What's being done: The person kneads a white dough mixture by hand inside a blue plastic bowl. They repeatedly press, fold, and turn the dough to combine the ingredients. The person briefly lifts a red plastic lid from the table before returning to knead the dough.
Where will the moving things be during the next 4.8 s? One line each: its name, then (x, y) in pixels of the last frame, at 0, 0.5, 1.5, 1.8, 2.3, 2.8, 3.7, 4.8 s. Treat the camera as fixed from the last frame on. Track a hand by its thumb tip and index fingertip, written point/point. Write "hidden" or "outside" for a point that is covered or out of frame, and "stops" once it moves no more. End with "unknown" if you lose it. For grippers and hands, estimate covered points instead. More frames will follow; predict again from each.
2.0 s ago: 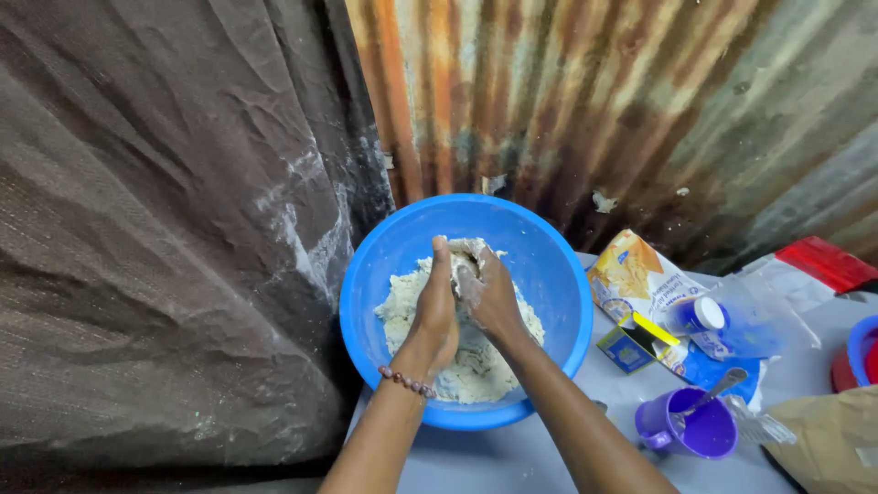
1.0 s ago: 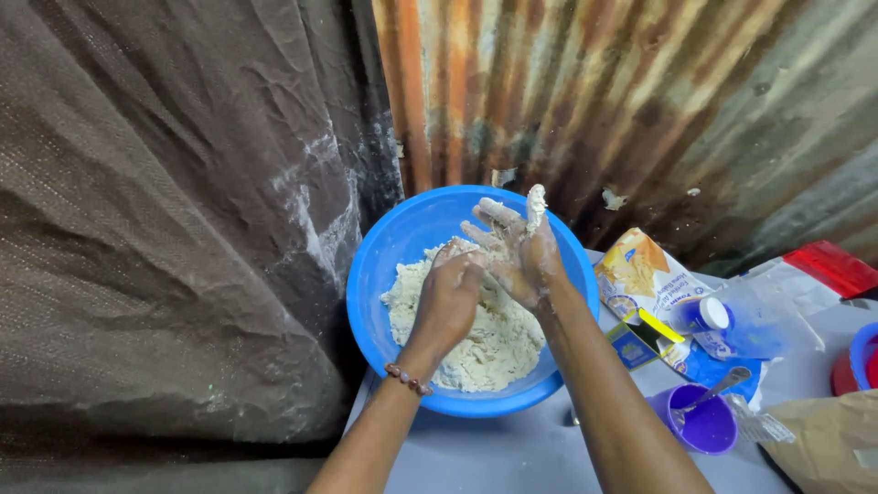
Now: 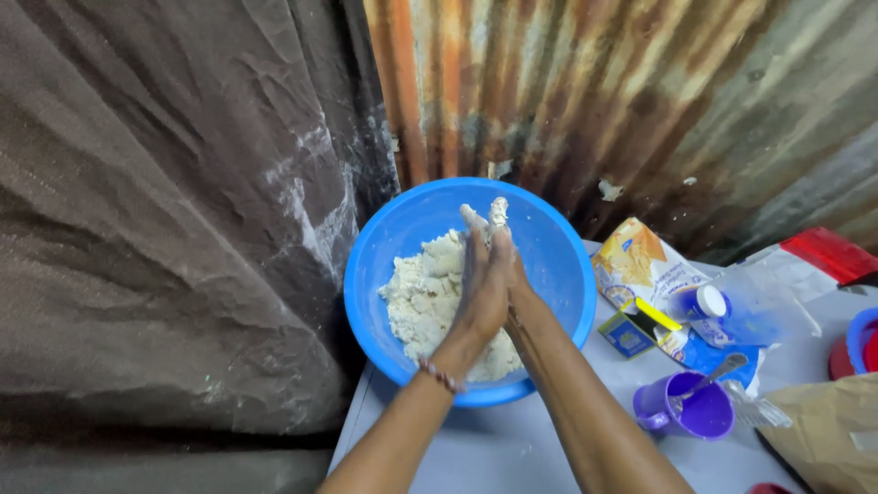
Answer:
left hand: (507, 214)/(474, 214) (512, 238)/(488, 226) (456, 208)/(469, 205) (489, 247)/(461, 225) (434, 208)/(435, 223) (464, 243)/(447, 227) (449, 231)/(458, 242) (474, 249)/(482, 257)
right hand: (511, 245)/(475, 218) (525, 212)/(479, 205) (451, 267)/(464, 228) (467, 263)/(480, 221) (436, 296)/(441, 265) (472, 313)/(453, 279) (489, 225)/(472, 217) (524, 206)/(472, 197)

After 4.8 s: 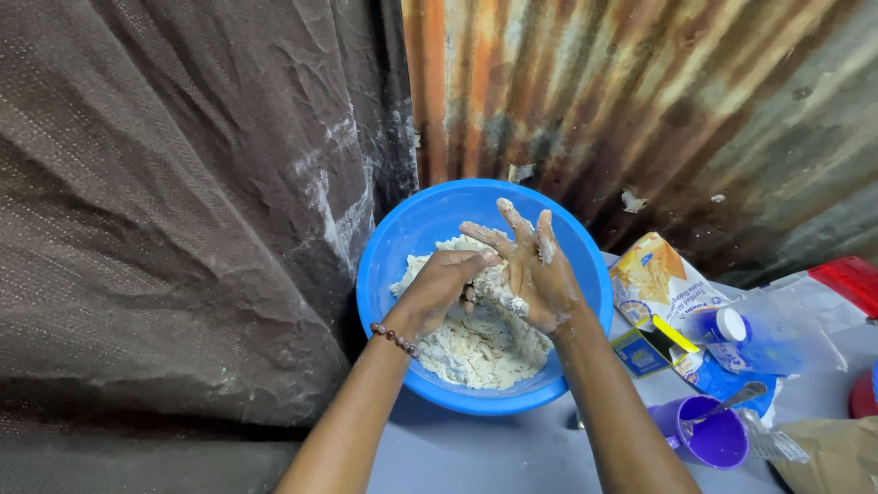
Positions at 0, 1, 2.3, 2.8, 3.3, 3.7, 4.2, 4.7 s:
white dough: (476, 327) (476, 327) (475, 301) (473, 285) (474, 301) (470, 292) (460, 289) (445, 279)
left hand: (492, 248)/(498, 257) (473, 255)/(469, 254) (462, 276)/(436, 241) (449, 257)/(455, 226) (476, 281)/(461, 259) (462, 276)/(450, 245) (465, 274)/(458, 236) (464, 245)/(449, 243)
right hand: (547, 208)/(492, 196) (505, 238)/(492, 226) (465, 266)/(474, 234) (490, 280)/(482, 234) (506, 313)/(501, 283) (481, 298)/(482, 277) (471, 238)/(479, 225) (466, 278)/(478, 250)

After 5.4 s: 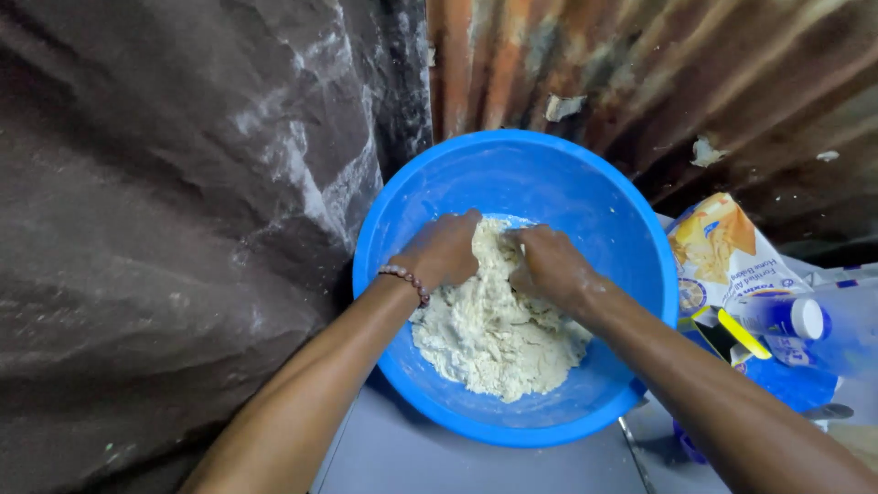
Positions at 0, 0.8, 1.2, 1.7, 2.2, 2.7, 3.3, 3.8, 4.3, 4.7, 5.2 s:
white dough: (494, 316) (492, 325) (484, 341) (489, 333) (483, 333) (502, 322) (504, 336) (488, 333) (493, 327) (470, 332) (483, 317)
left hand: (472, 269)/(478, 223) (481, 257)/(457, 224) (492, 264)/(454, 232) (485, 251)/(476, 221) (473, 291)/(474, 242) (464, 287)/(445, 235) (461, 295)/(448, 255) (470, 289)/(458, 256) (483, 299)/(455, 246) (462, 239)/(444, 218) (487, 234)/(453, 215)
right hand: (508, 273)/(502, 233) (501, 298)/(500, 238) (488, 301)/(489, 245) (546, 301)/(526, 236) (505, 278)/(502, 273) (557, 276)/(567, 236) (506, 271)/(522, 229) (543, 365)/(506, 291) (542, 273)/(517, 249) (512, 346)/(492, 302) (519, 276)/(505, 267)

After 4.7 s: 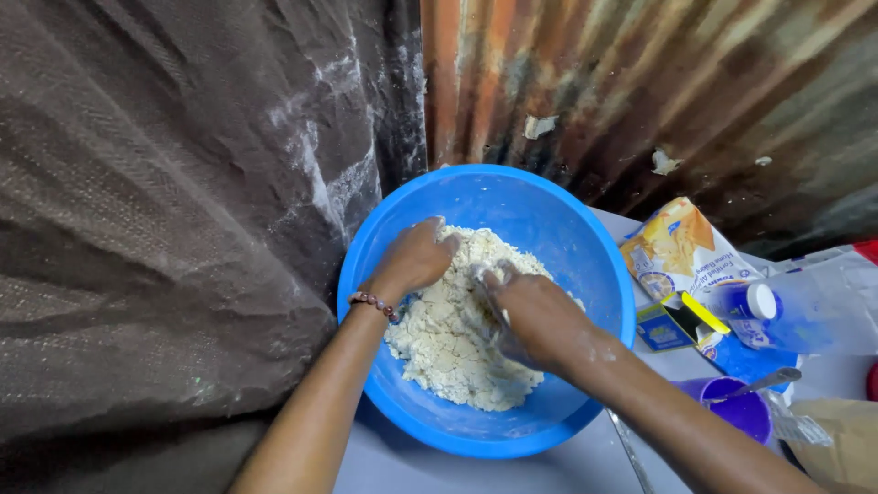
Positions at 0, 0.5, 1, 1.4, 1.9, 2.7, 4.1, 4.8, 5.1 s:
white dough: (466, 320) (477, 313) (486, 323) (486, 324) (488, 304) (481, 322) (486, 324) (477, 320) (478, 309)
left hand: (457, 236)/(440, 222) (479, 235)/(448, 222) (487, 276)/(443, 234) (480, 272)/(452, 235) (439, 242)/(438, 223) (464, 279)/(462, 237) (477, 307)/(451, 262) (453, 279)/(442, 256) (467, 304)/(427, 258)
right hand: (504, 329)/(485, 292) (509, 275)/(496, 269) (519, 292)/(535, 264) (492, 260)/(515, 235) (508, 287)/(495, 226) (494, 302)/(489, 278) (487, 328)/(478, 293) (484, 291)/(465, 263) (482, 271)/(465, 218)

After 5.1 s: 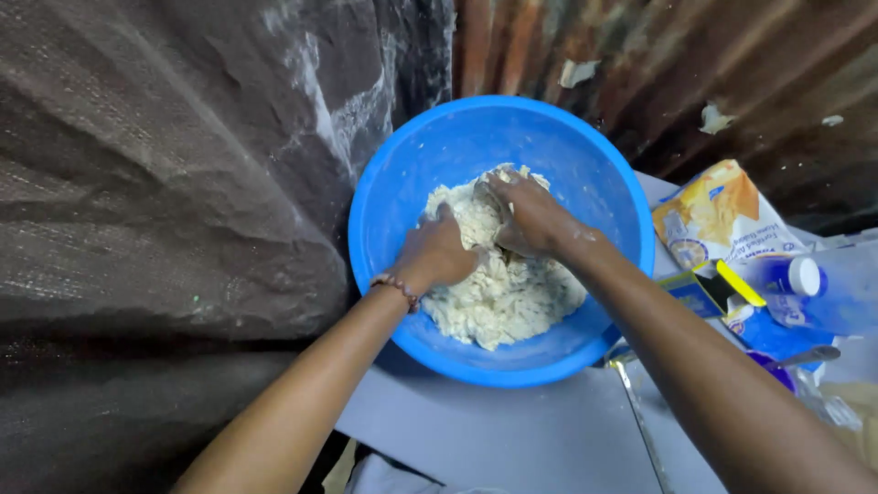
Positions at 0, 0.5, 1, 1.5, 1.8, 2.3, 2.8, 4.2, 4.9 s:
white dough: (494, 268) (510, 279) (503, 265) (506, 275) (497, 272) (508, 262) (521, 274) (487, 306) (514, 226)
blue plastic bowl: (501, 242) (501, 242) (501, 242) (501, 242) (501, 242) (501, 242) (501, 242) (495, 296) (521, 216)
left hand: (482, 260)/(445, 211) (479, 225)/(485, 170) (472, 206)/(471, 164) (465, 247)/(492, 202) (464, 246)/(492, 198) (481, 248)/(453, 214) (490, 236)/(489, 193) (461, 282)/(479, 230) (501, 205)/(494, 155)
right hand: (501, 229)/(487, 174) (512, 226)/(548, 193) (522, 203)/(525, 150) (541, 276)/(516, 225) (514, 292)/(505, 262) (521, 227)/(504, 183) (562, 212)/(581, 201) (515, 307)/(498, 231) (535, 206)/(528, 132)

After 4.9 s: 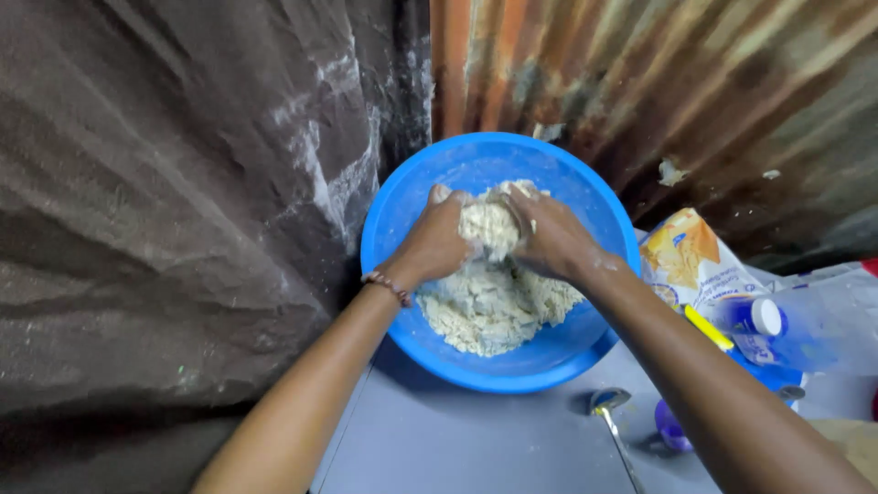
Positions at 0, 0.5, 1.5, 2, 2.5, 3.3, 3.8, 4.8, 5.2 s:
white dough: (494, 272) (501, 274) (502, 267) (506, 272) (497, 278) (496, 261) (497, 270) (503, 292) (502, 277)
left hand: (481, 253)/(472, 207) (476, 264)/(489, 230) (477, 232)/(475, 187) (508, 279)/(490, 234) (477, 259)/(485, 234) (464, 247)/(474, 196) (489, 278)/(496, 241) (477, 233)/(465, 222) (526, 209)/(483, 169)
right hand: (513, 251)/(503, 184) (536, 266)/(516, 218) (535, 234)/(536, 167) (566, 263)/(543, 211) (520, 265)/(507, 242) (509, 244)/(508, 181) (522, 282)/(503, 258) (514, 211)/(521, 203) (512, 171)/(506, 176)

